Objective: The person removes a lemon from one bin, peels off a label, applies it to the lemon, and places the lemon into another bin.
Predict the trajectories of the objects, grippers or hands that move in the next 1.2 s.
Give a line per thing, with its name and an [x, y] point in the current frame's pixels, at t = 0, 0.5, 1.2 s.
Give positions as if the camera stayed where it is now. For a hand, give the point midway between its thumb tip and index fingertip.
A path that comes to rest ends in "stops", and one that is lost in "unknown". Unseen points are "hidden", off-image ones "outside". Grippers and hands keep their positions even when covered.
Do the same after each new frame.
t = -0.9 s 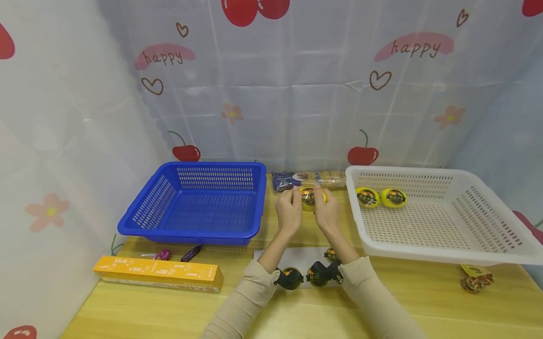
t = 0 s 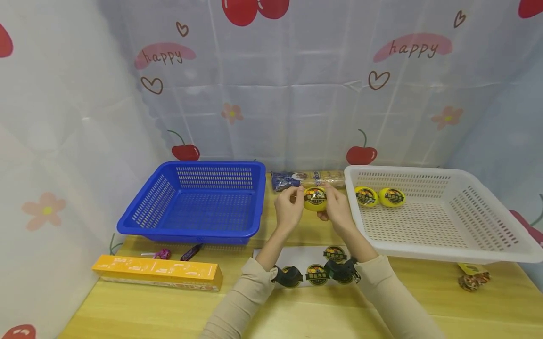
yellow lemon with label: [315, 199] [328, 194] hidden
right hand: [324, 189] [338, 185] unknown

